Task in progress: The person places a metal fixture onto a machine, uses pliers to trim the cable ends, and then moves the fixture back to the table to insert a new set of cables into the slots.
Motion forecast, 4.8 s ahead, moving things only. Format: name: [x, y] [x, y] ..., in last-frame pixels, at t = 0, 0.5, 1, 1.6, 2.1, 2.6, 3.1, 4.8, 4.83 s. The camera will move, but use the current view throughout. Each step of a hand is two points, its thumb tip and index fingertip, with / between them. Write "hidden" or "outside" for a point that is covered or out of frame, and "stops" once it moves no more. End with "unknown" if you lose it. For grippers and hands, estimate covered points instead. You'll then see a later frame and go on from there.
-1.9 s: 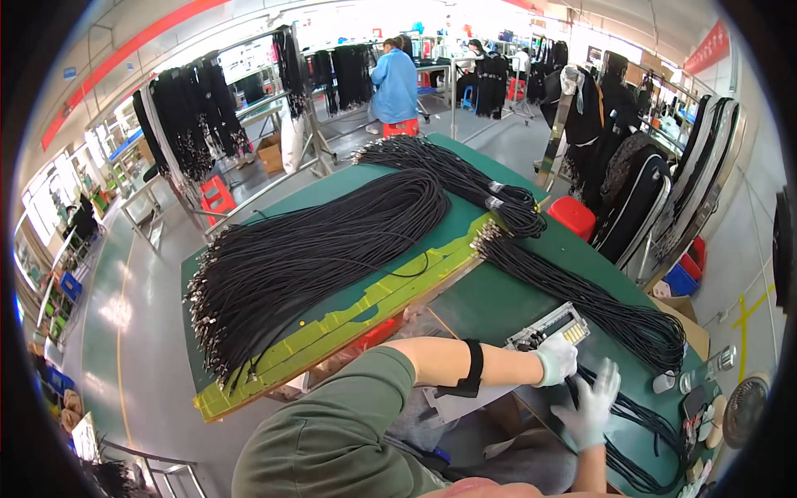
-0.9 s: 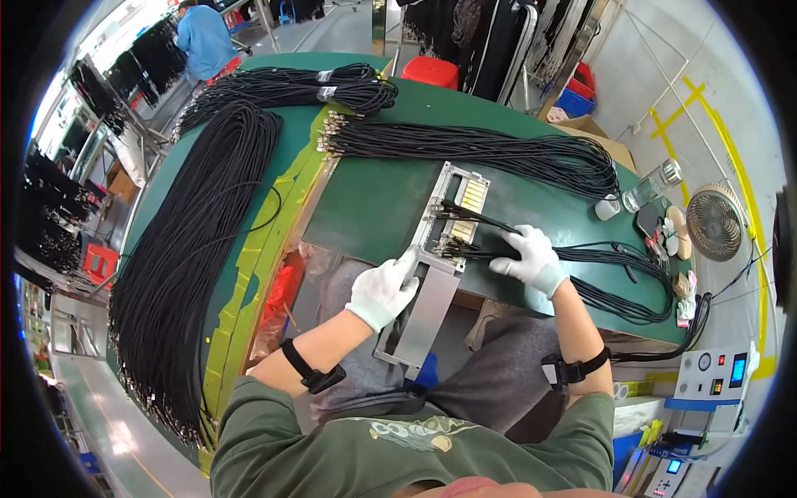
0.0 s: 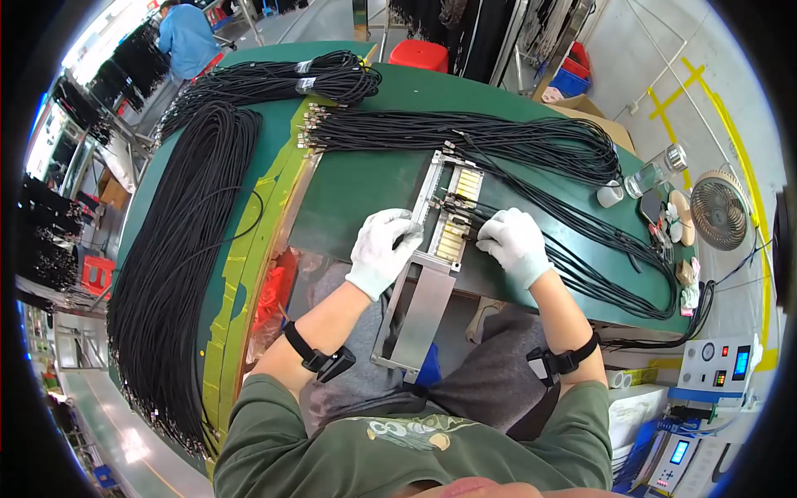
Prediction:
small bunch of black cables: [598, 261] [578, 264] [582, 263] [583, 259] [590, 267] [594, 267] [594, 263] [596, 269] [596, 269]
left hand: [419, 240]/[415, 227] [450, 265]/[436, 255] [448, 262]/[432, 256] [422, 239]/[412, 235] [412, 234]/[411, 223] [449, 270]/[454, 252] [436, 243]/[427, 235] [420, 231]/[418, 222] [419, 231]/[418, 223]
right hand: [484, 249]/[486, 241] [447, 274]/[449, 259] [446, 274]/[453, 261] [471, 259]/[474, 253] [476, 262]/[479, 258] [479, 249]/[484, 243] [469, 254]/[474, 244] [473, 253]/[480, 250] [473, 253]/[480, 250]

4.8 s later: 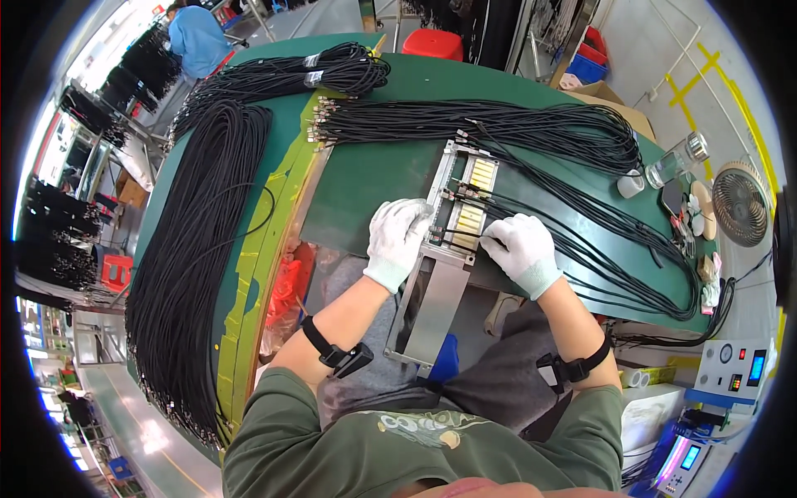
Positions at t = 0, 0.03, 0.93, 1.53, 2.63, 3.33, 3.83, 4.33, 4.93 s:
left hand: [429, 220]/[427, 211] [428, 221]/[426, 212] [448, 231]/[444, 219] [437, 222]/[432, 214] [461, 246]/[464, 229] [451, 232]/[446, 227] [427, 208]/[423, 203] [460, 232]/[462, 215] [456, 222]/[450, 208]
right hand: [485, 242]/[492, 239] [484, 242]/[491, 239] [503, 221]/[509, 215] [485, 241]/[487, 235] [507, 216]/[514, 211] [466, 246]/[467, 233] [491, 230]/[496, 228] [486, 234]/[491, 230] [512, 214]/[516, 205]

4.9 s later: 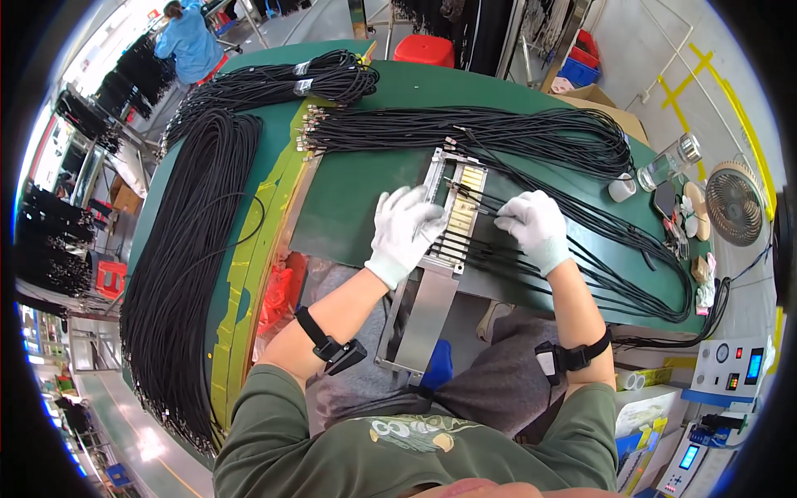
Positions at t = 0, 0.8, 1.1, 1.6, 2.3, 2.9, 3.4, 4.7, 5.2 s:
left hand: [446, 230]/[440, 217] [416, 210]/[416, 204] [436, 222]/[439, 209] [437, 215]/[433, 207] [421, 202]/[416, 199] [440, 219]/[442, 206] [445, 239]/[447, 223] [422, 208]/[422, 201] [437, 216]/[440, 202]
right hand: [502, 221]/[506, 211] [483, 227]/[488, 228] [478, 230]/[484, 230] [494, 216]/[501, 209] [484, 230]/[486, 227] [484, 223]/[488, 219] [501, 213]/[505, 208] [482, 228]/[486, 224] [478, 228]/[481, 224]

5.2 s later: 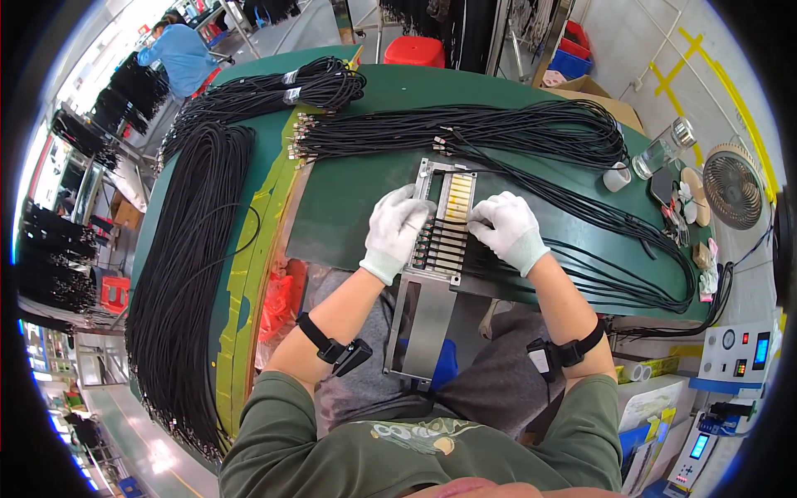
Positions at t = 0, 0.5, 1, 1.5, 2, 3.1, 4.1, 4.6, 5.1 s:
left hand: [429, 217]/[432, 203] [450, 240]/[451, 221] [418, 201]/[412, 201] [420, 208]/[415, 205] [410, 204]/[409, 196] [417, 197]/[412, 196] [413, 198]/[412, 194] [452, 226]/[454, 206] [431, 198]/[422, 194]
right hand: [471, 227]/[474, 223] [495, 187]/[501, 180] [500, 210]/[500, 202] [471, 225]/[474, 217] [478, 219]/[484, 217] [498, 203]/[499, 192] [484, 207]/[487, 202] [489, 178]/[496, 171] [488, 197]/[490, 189]

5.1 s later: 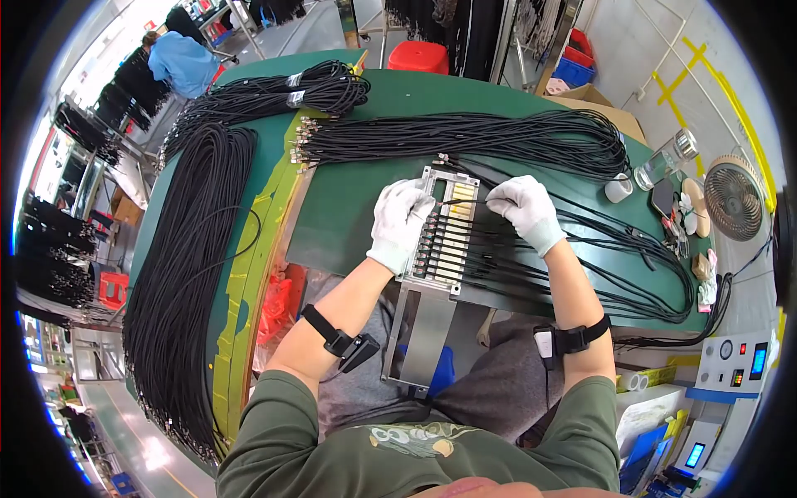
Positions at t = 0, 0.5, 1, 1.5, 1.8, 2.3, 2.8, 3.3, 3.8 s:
slotted metal fixture: [430, 281] [430, 281] [430, 281] [430, 281] [430, 281] [430, 281] [430, 281] [428, 282] [431, 299]
left hand: [433, 206]/[425, 202] [423, 204]/[418, 197] [426, 203]/[427, 197] [449, 227]/[453, 213] [428, 195]/[423, 191] [430, 198]/[422, 196] [418, 194]/[414, 189] [455, 222]/[458, 206] [448, 228]/[448, 215]
right hand: [490, 206]/[492, 199] [478, 219]/[479, 213] [474, 217]/[480, 213] [499, 189]/[504, 186] [499, 199]/[499, 191] [479, 217]/[482, 207] [486, 207]/[490, 205] [484, 197]/[487, 191] [509, 190]/[512, 186]

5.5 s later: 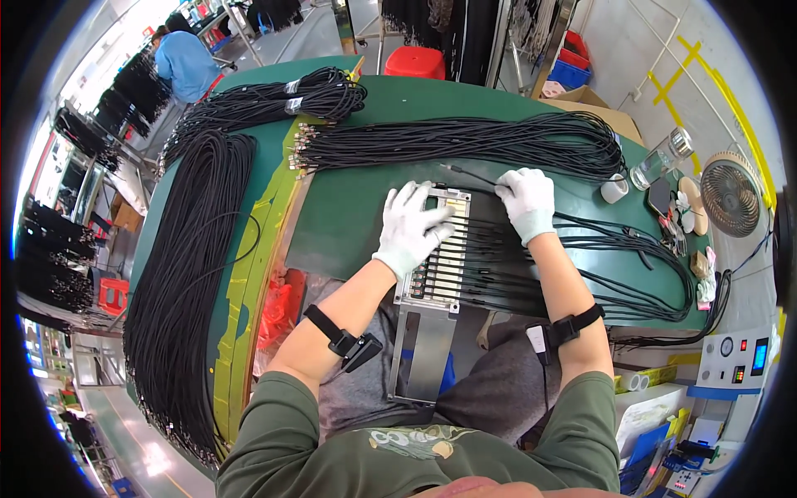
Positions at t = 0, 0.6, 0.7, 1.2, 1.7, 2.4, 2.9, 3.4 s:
left hand: [446, 225]/[443, 210] [446, 213]/[433, 212] [447, 214]/[435, 212] [413, 197]/[408, 193] [416, 199]/[414, 191] [422, 199]/[418, 191] [441, 210]/[436, 206] [414, 196]/[409, 193]
right hand: [494, 193]/[501, 189] [450, 229]/[452, 216] [458, 225]/[460, 214] [478, 214]/[482, 211] [477, 213]/[482, 211] [489, 196]/[495, 191] [452, 218]/[457, 208] [473, 210]/[474, 205]

